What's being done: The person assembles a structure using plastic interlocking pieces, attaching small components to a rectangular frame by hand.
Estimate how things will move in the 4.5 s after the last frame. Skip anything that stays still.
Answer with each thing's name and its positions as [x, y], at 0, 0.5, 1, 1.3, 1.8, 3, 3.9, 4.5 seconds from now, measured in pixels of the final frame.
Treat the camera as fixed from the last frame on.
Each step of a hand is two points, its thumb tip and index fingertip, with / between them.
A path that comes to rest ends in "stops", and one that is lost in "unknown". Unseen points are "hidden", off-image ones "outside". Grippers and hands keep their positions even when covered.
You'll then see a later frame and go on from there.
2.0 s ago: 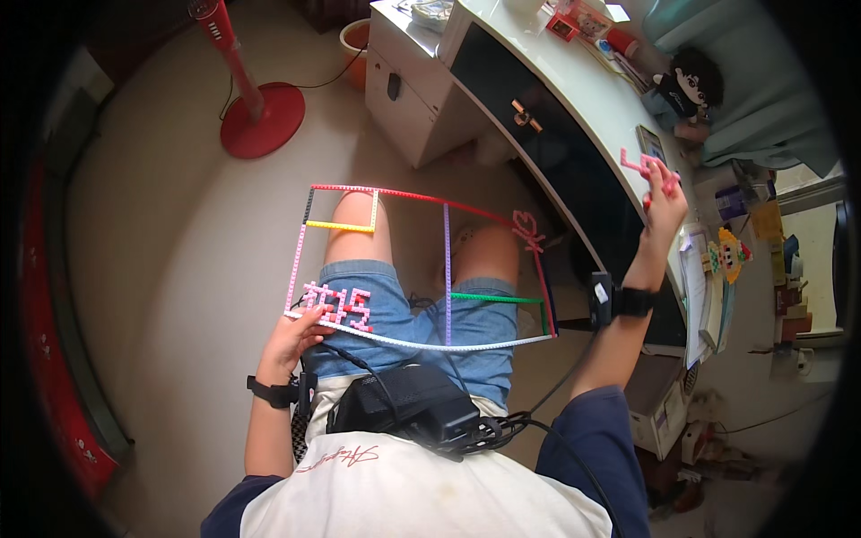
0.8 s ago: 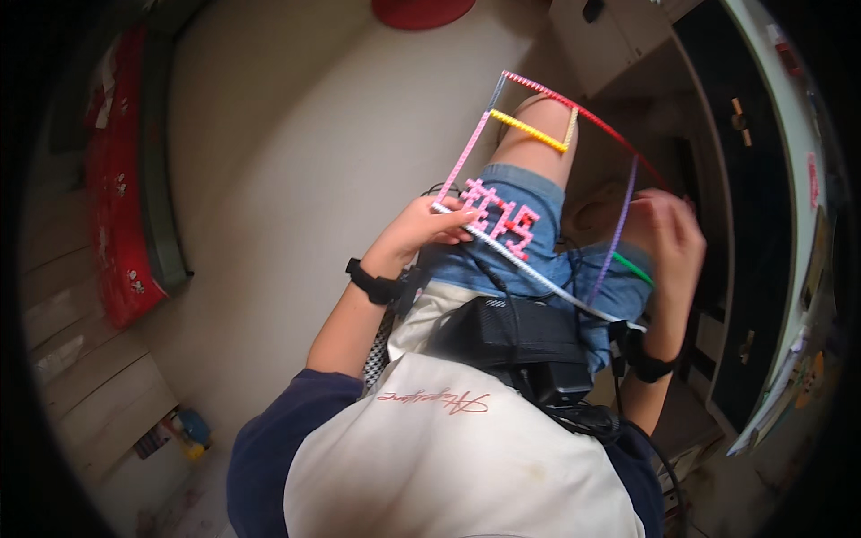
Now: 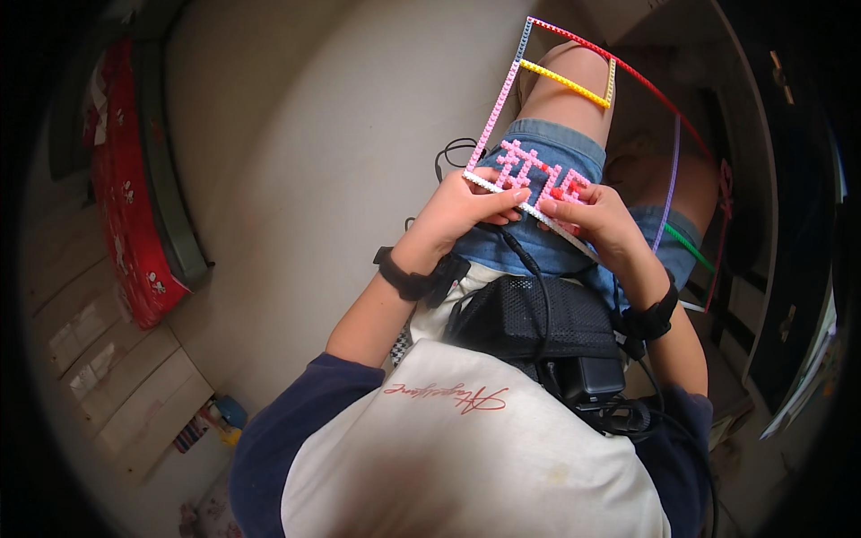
pink and red block character: [565, 191] [557, 194] [558, 212] [555, 215] [551, 223] [588, 212] [659, 225] [667, 216]
left hand: [527, 190]/[523, 191] [524, 208]/[523, 200] [507, 195]/[510, 202] [519, 154]/[529, 173] [524, 178]/[523, 185] [534, 174]/[532, 164] [624, 269]/[615, 253] [656, 256]/[644, 241]
right hand: [549, 203]/[546, 201] [541, 207]/[541, 204] [559, 183]/[550, 188] [556, 185]/[548, 190] [546, 190]/[540, 197] [593, 197]/[584, 187] [663, 198]/[656, 187] [685, 229]/[695, 190]

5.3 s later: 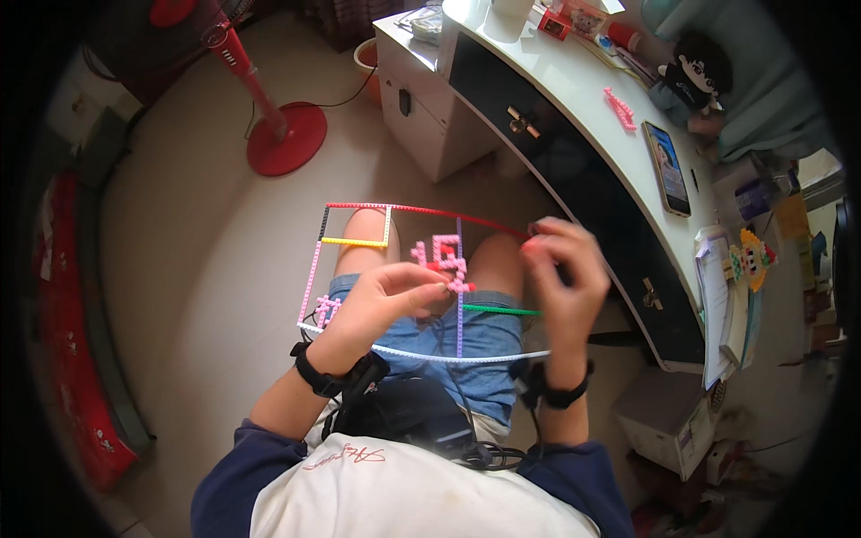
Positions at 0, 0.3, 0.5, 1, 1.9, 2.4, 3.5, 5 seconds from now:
pink and red block character: [443, 264] [440, 264] [458, 264] [458, 267] [434, 302] [428, 288] [440, 301] [421, 268]
tiny red connector piece: [529, 246] [624, 195] [660, 175] [643, 169] [643, 169] [643, 169] [643, 169] hidden
tiny red connector piece: [471, 286] [461, 292] [480, 294] [471, 310] [616, 210] [647, 185] [628, 171] hidden
left hand: [442, 293]/[450, 292] [434, 287]/[440, 289] [452, 287]/[458, 289] [450, 297]/[453, 289] [453, 326]/[454, 304] [448, 315]/[447, 303] [455, 329]/[453, 327] [342, 305]/[347, 309]
right hand: [533, 253]/[541, 244] [658, 175]/[662, 173] [665, 181]/[670, 176] [491, 300]/[483, 292] [645, 200]/[650, 195] [650, 200]/[657, 188] [496, 285]/[487, 273] [425, 259]/[423, 258]

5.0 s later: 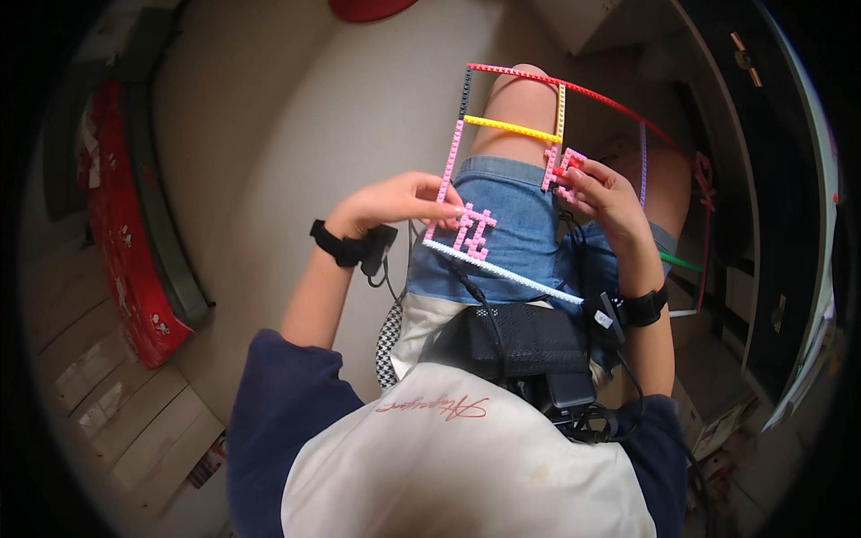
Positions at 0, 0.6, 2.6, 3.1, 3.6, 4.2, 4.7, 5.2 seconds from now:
left hand: [460, 209]/[462, 211] [545, 116]/[544, 109] unknown
right hand: [576, 166]/[567, 160] [568, 153]/[561, 158] [563, 149]/[555, 156] [563, 151]/[553, 154] [564, 147]/[553, 149] [563, 143]/[556, 150] [577, 144]/[589, 126] [581, 221]/[563, 187]

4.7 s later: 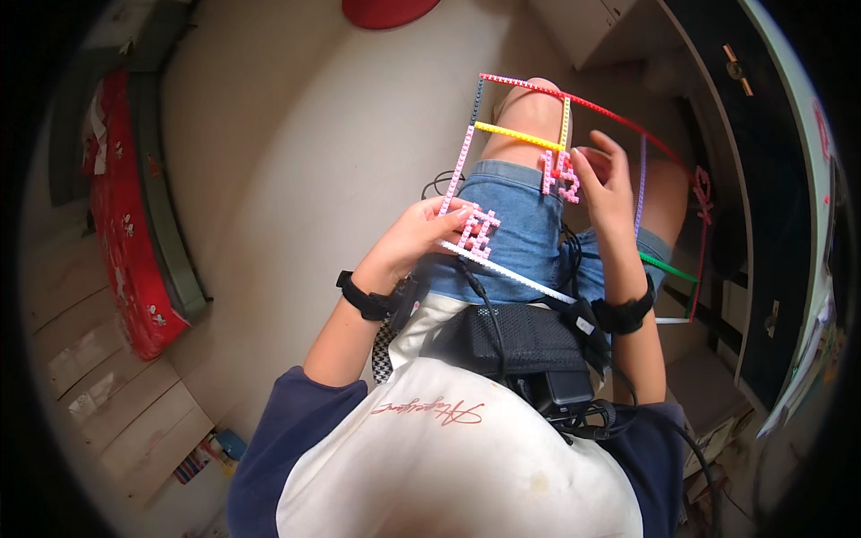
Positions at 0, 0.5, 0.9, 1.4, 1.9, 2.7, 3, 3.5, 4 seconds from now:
multicolored rectangular plastic frame: [589, 195] [594, 208] [593, 215] [541, 157] [578, 100] [286, 54] [294, 77] [424, 55] [489, 148]
pink and red block character: [560, 176] [563, 181] [564, 183] [498, 142] [466, 247] [170, 355] [132, 341] [129, 208] [388, 115]
left hand: [469, 208]/[478, 210] [464, 217]/[478, 220] [466, 218]/[481, 220] [372, 222]/[391, 203] [564, 279]/[586, 167] [519, 229]/[505, 148] [457, 203]/[427, 121] [501, 218]/[484, 131] [463, 206]/[473, 166]
right hand: [576, 157]/[589, 140] [578, 228]/[562, 195] [671, 198]/[664, 189] [634, 131]/[624, 119] unknown

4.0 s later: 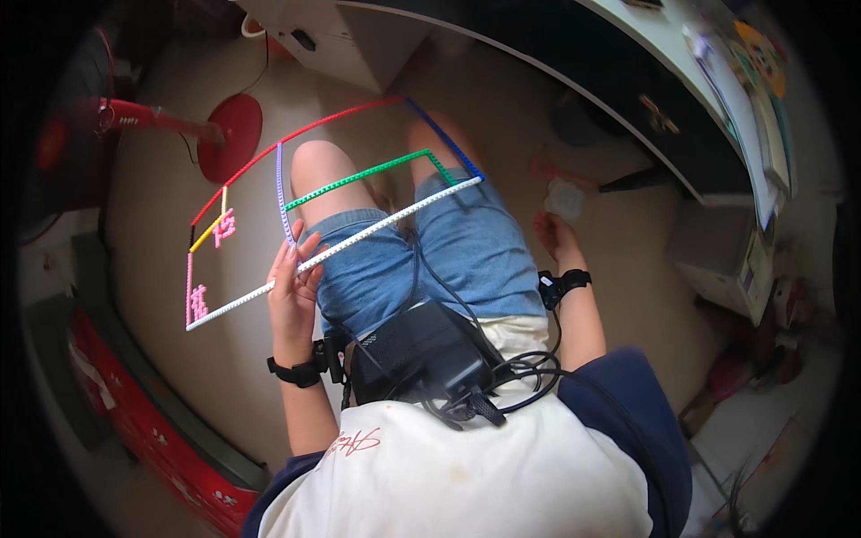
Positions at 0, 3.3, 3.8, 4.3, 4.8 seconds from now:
multicolored rectangular plastic frame: [289, 208] [295, 299] [262, 295] [272, 265] [293, 256]
pink and red block character: [225, 227] hidden hidden hidden [258, 267]
pink heart wand with red stem: [556, 172] hidden hidden [558, 244] [517, 160]
left hand: [288, 249]/[297, 224] [225, 362]/[215, 348] [222, 380]/[208, 366] [233, 313]/[239, 303] [283, 284]/[293, 272]
right hand: [553, 211]/[544, 211] [509, 244]/[510, 236] [506, 245]/[509, 238] [543, 242]/[547, 236] [518, 172]/[521, 164]

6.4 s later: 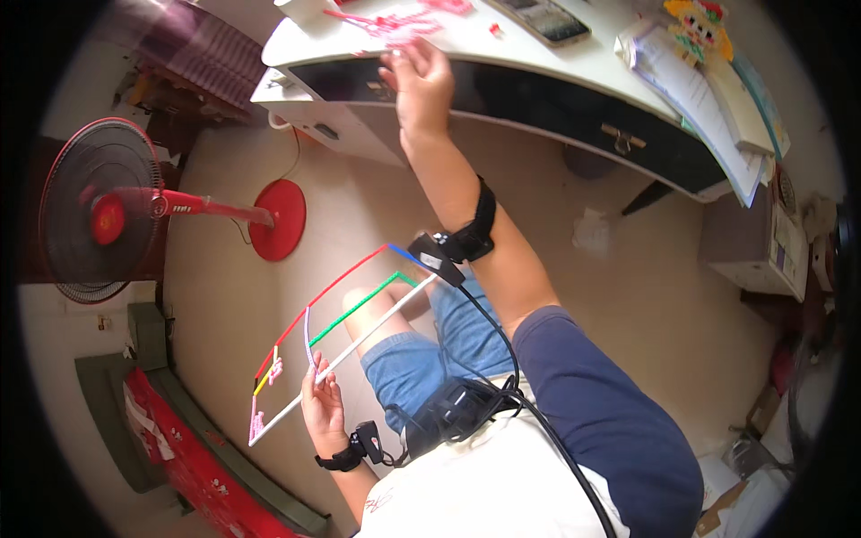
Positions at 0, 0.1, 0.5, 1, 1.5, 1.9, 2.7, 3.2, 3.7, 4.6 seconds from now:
multicolored rectangular plastic frame: [313, 343] [311, 346] [293, 358] [313, 355] [298, 369] [292, 384] [290, 454] [307, 418] [333, 348] [289, 341]
pink and red block character: [274, 369] [272, 372] [274, 384] [277, 398] [280, 411] [270, 425] [251, 471] [277, 437] [276, 417] [275, 383]
pink heart wand with red stem: [390, 27] [375, 39] [414, 230] [414, 230] [414, 230] [414, 230] [468, 251] [431, 256] [358, 191] [344, 127]
left hand: [308, 371]/[316, 356] [307, 373]/[315, 358] [284, 387]/[290, 369] [302, 387]/[307, 370] [305, 394]/[307, 379] [314, 404]/[319, 394] [262, 490]/[276, 495] [298, 445]/[308, 445] [335, 372]/[335, 358] [297, 363]/[298, 347]
right hand: [399, 53]/[414, 41] [384, 71]/[390, 59] [384, 345]/[383, 346] [429, 327]/[426, 333] [529, 220]/[526, 232] [486, 201]/[487, 205] [478, 279]/[493, 278] [454, 273]/[459, 278] [419, 233]/[420, 235] [407, 175]/[421, 169]

